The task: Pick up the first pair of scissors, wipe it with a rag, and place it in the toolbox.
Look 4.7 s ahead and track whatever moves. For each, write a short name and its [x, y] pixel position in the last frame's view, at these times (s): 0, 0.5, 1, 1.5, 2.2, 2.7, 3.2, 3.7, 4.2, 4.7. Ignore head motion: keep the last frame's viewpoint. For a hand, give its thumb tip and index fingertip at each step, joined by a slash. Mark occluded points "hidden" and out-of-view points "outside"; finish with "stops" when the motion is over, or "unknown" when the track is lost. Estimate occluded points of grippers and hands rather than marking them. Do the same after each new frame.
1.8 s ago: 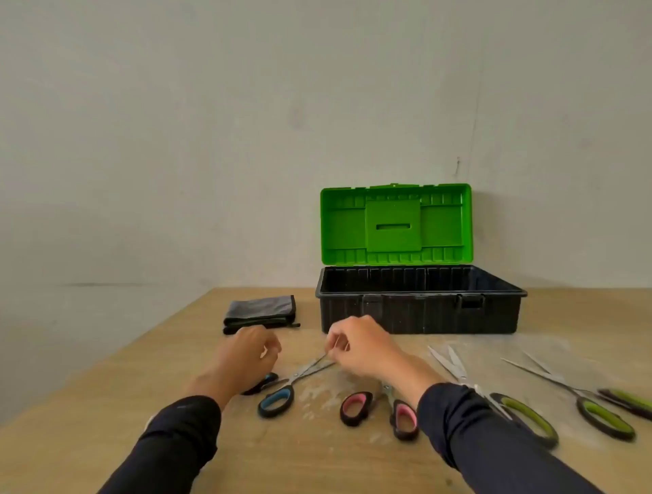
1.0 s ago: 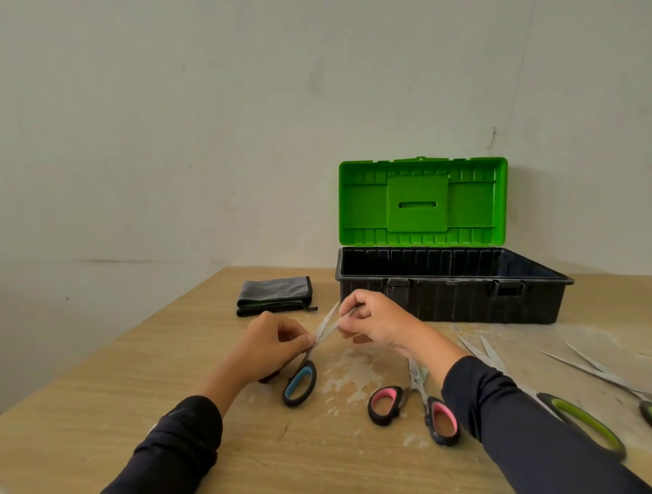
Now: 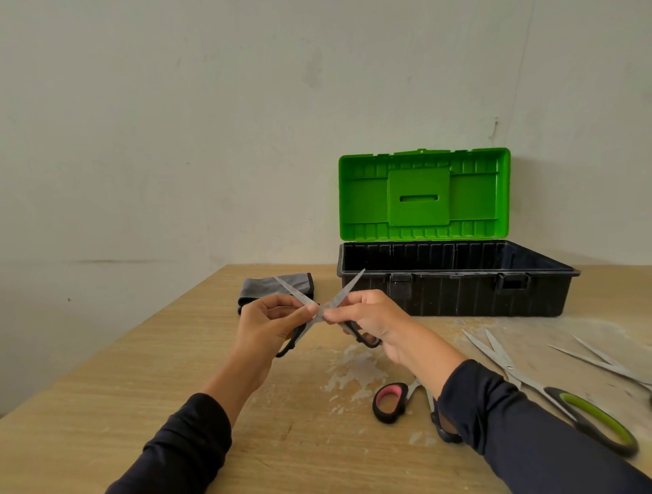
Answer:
blue-and-black handled scissors: [318, 316] [346, 297] [353, 294] [352, 295] [349, 291] [333, 285] [331, 290] [330, 291] [330, 279] [322, 290]
gray rag with black trim: [276, 289] [276, 289] [284, 296] [283, 300] [317, 306] [313, 299] [307, 300] [303, 299] [316, 304] [299, 299]
left hand: [318, 306]/[307, 311] [264, 288]/[275, 288] [281, 281]/[280, 277] [285, 299]/[255, 288] [320, 279]/[318, 278] [317, 271]/[325, 269] [309, 263]/[313, 273] [302, 261]/[304, 272] [322, 274]/[321, 266] [302, 259]/[301, 265]
right hand: [321, 314]/[325, 321] [344, 293]/[350, 304] [351, 288]/[356, 296] [349, 293]/[356, 300] [347, 283]/[345, 284] [329, 279]/[333, 278] [324, 286]/[328, 285] [323, 287]/[326, 285] [327, 283]/[323, 276] [323, 292]/[320, 282]

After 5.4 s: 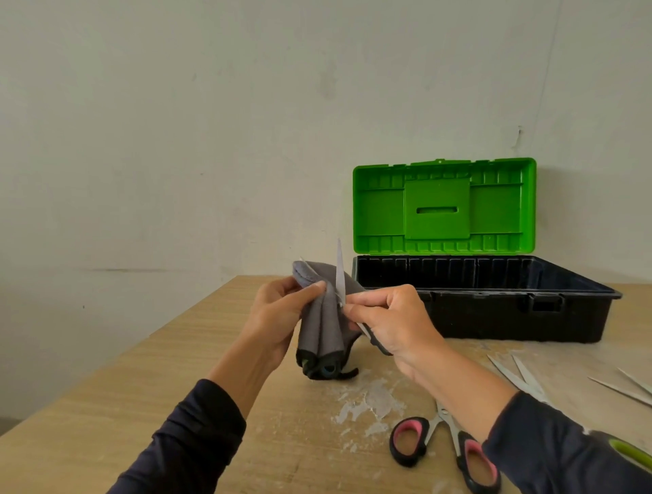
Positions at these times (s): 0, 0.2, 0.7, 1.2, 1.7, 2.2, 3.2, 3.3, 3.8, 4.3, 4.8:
blue-and-black handled scissors: [341, 304] [331, 317] [335, 313] [341, 298] [367, 298] [344, 297] [347, 322] [346, 323] [342, 303] [339, 304] [342, 298]
gray rag with black trim: [324, 321] [298, 307] [305, 308] [330, 326] [282, 298] [321, 324] [336, 330] [334, 330] [332, 321] [331, 328] [325, 305]
left hand: [321, 281]/[325, 283] [288, 268]/[295, 272] [292, 272]/[301, 274] [336, 295]/[337, 284] [285, 269]/[284, 260] [326, 285]/[312, 275] [336, 310]/[345, 296] [332, 316]/[344, 305] [323, 298]/[330, 284] [328, 313]/[337, 299] [308, 303]/[314, 281]
right hand: [340, 308]/[339, 298] [333, 317]/[330, 309] [338, 313]/[335, 306] [341, 304]/[337, 295] [372, 290]/[365, 290] [353, 306]/[342, 297] [349, 324]/[352, 317] [347, 325]/[349, 320] [341, 279]/[339, 311] [341, 312]/[345, 316] [344, 300]/[351, 304]

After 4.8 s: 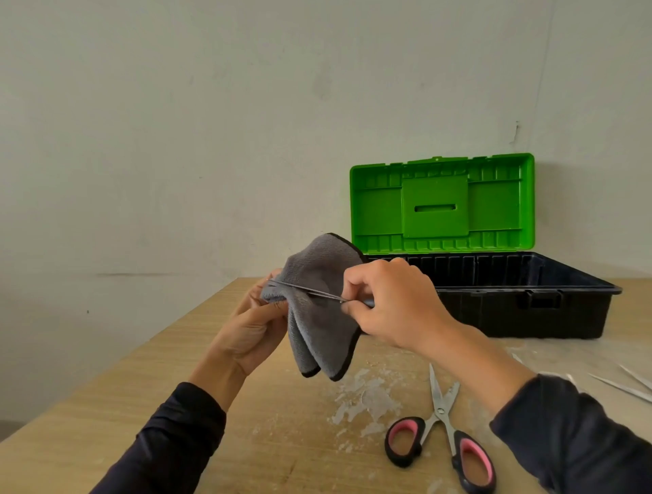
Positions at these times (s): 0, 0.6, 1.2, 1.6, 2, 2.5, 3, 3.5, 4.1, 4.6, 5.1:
blue-and-black handled scissors: [336, 298] [348, 297] [351, 298] [357, 295] [362, 299] [362, 298] [351, 291] [355, 297] [359, 306] [353, 293] [354, 294]
gray rag with black trim: [319, 306] [320, 319] [325, 320] [333, 323] [333, 328] [328, 324] [332, 324] [339, 331] [310, 304] [339, 324] [328, 316]
left hand: [301, 304]/[308, 282] [320, 308]/[322, 292] [314, 288]/[320, 280] [319, 292]/[328, 282] [329, 294]/[331, 283] [331, 288]/[333, 286] [333, 290]/[337, 285] [340, 298]/[347, 293] [294, 275]/[302, 269] [340, 292]/[347, 285] [321, 283]/[327, 280]
right hand: [338, 300]/[345, 304] [345, 309]/[356, 312] [347, 303]/[354, 304] [351, 291]/[351, 301] [357, 298]/[352, 298] [355, 295]/[360, 298] [342, 298]/[349, 301] [344, 300]/[349, 304] [354, 304]/[359, 301] [344, 296]/[350, 296] [350, 296]/[358, 296]

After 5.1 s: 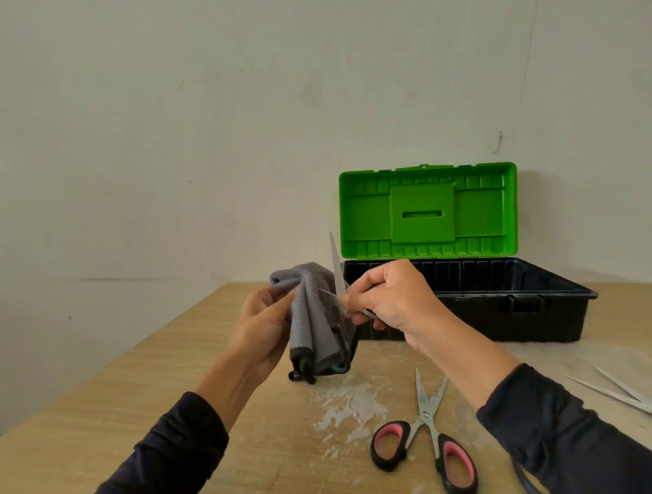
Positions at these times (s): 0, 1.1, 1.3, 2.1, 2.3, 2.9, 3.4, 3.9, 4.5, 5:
blue-and-black handled scissors: [341, 299] [326, 281] [323, 283] [334, 293] [332, 294] [337, 293] [362, 281] [368, 292] [337, 303] [318, 295]
gray rag with black trim: [316, 321] [313, 327] [308, 325] [322, 331] [326, 331] [312, 318] [271, 298] [300, 372] [304, 365] [304, 365]
left hand: [309, 289]/[315, 285] [303, 289]/[313, 284] [301, 288]/[309, 284] [318, 298]/[324, 290] [322, 296]/[326, 291] [301, 280]/[308, 275] [268, 254]/[271, 252] [339, 343]/[336, 332] [322, 285]/[325, 284] [303, 277]/[302, 283]
right hand: [337, 301]/[345, 302] [337, 315]/[320, 286] [330, 337]/[316, 285] [327, 296]/[332, 296] [326, 296]/[328, 294] [329, 295]/[334, 293] [355, 278]/[361, 288] [363, 288]/[365, 299] [343, 300]/[362, 285] [339, 314]/[346, 274]

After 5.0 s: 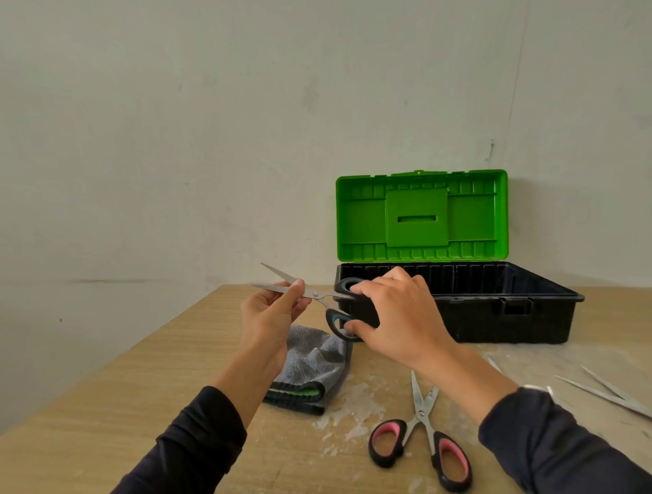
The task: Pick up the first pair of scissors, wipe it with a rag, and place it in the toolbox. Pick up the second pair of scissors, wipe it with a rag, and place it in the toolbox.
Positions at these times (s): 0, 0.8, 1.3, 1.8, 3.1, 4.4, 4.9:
blue-and-black handled scissors: [317, 296] [337, 289] [368, 284] [409, 257] [409, 302] hidden hidden
pink-and-black handled scissors: [420, 421] [420, 421] [420, 421] [420, 421] [420, 421] [420, 424] [413, 368]
left hand: [302, 279]/[302, 285] [318, 283]/[314, 276] [347, 274]/[348, 271] [411, 331]/[410, 329] [417, 364]/[427, 343] [425, 428]/[407, 416] [410, 364]/[399, 367]
right hand: [337, 316]/[345, 276] [356, 301]/[357, 283] [372, 316]/[375, 258] [417, 279]/[421, 248] [422, 303]/[413, 288] [426, 388]/[426, 387] [422, 370]/[408, 374]

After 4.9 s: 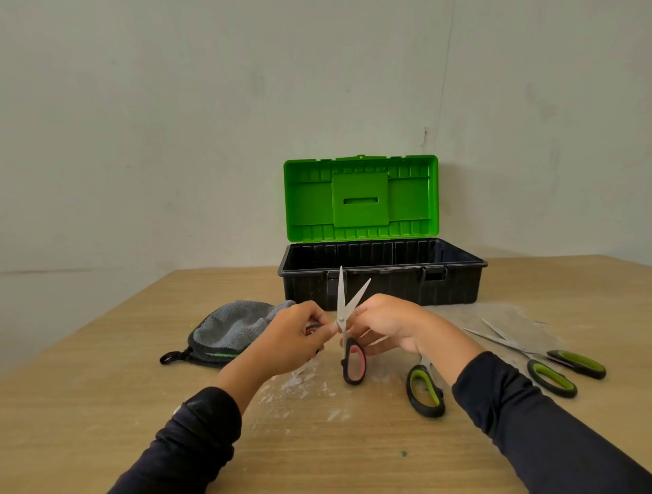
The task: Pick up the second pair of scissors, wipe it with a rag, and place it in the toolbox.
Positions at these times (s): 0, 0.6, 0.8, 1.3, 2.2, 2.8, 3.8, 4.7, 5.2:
gray rag with black trim: [236, 330] [236, 330] [236, 330] [236, 330] [267, 299] [269, 300] [273, 346] [275, 343] [252, 341]
pink-and-black handled scissors: [342, 327] [335, 301] [334, 297] [329, 291] [332, 278] [324, 288] [328, 307] [326, 304] [343, 300]
left hand: [338, 323]/[329, 327] [324, 295]/[312, 296] [321, 296]/[312, 291] [266, 301]/[266, 309] [269, 266]/[279, 257] [260, 262]/[273, 270] [315, 309]/[315, 314] [318, 306]/[315, 314] [291, 294]/[293, 300]
right hand: [350, 329]/[339, 333] [336, 301]/[331, 304] [337, 291]/[333, 295] [326, 289]/[334, 296] [331, 273]/[333, 280] [318, 284]/[330, 293] [329, 310]/[332, 308] [327, 305]/[329, 309] [342, 294]/[348, 301]

